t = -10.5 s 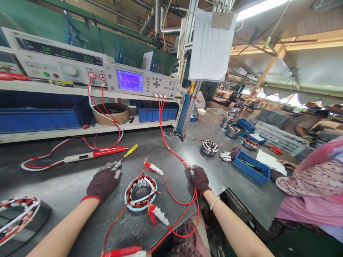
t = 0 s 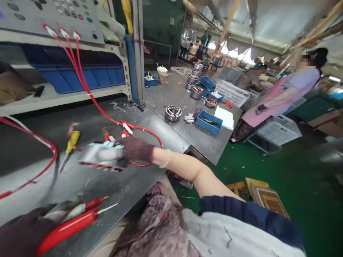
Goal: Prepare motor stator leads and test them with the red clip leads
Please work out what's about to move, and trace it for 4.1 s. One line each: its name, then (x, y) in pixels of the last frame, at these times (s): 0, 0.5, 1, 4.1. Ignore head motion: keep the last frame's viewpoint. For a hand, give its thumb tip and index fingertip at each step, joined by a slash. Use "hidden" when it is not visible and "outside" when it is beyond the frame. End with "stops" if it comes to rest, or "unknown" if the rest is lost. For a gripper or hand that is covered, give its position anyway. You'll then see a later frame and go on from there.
yellow-handled screwdriver: (71, 146) (71, 146) (71, 146) (112, 212)

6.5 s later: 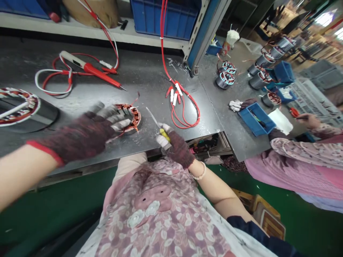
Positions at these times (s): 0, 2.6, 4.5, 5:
copper-wound stator with loose leads: (125, 119) (130, 119) (119, 119) (120, 115)
yellow-handled screwdriver: (161, 131) (141, 144) hidden (136, 102)
left hand: (114, 134)/(129, 122) (137, 135)/(135, 122) (129, 130)/(129, 123) (106, 110)/(100, 99)
right hand: (157, 140)/(156, 129) (135, 158)/(140, 149) (118, 99)/(135, 103) (128, 112)/(128, 101)

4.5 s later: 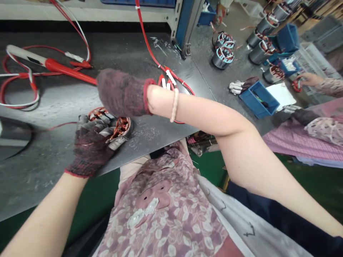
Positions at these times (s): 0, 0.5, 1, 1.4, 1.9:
copper-wound stator with loose leads: (109, 126) (108, 121) (120, 123) (122, 121) (123, 122)
yellow-handled screwdriver: hidden (125, 103) (151, 126) (151, 142) (152, 140)
left hand: (124, 137)/(121, 127) (90, 119)/(80, 106) (123, 143)/(106, 116) (138, 132)/(129, 120) (135, 135)/(127, 124)
right hand: (100, 105)/(123, 105) (118, 117)/(114, 102) (150, 132)/(146, 121) (152, 149)/(150, 140) (147, 146)/(144, 139)

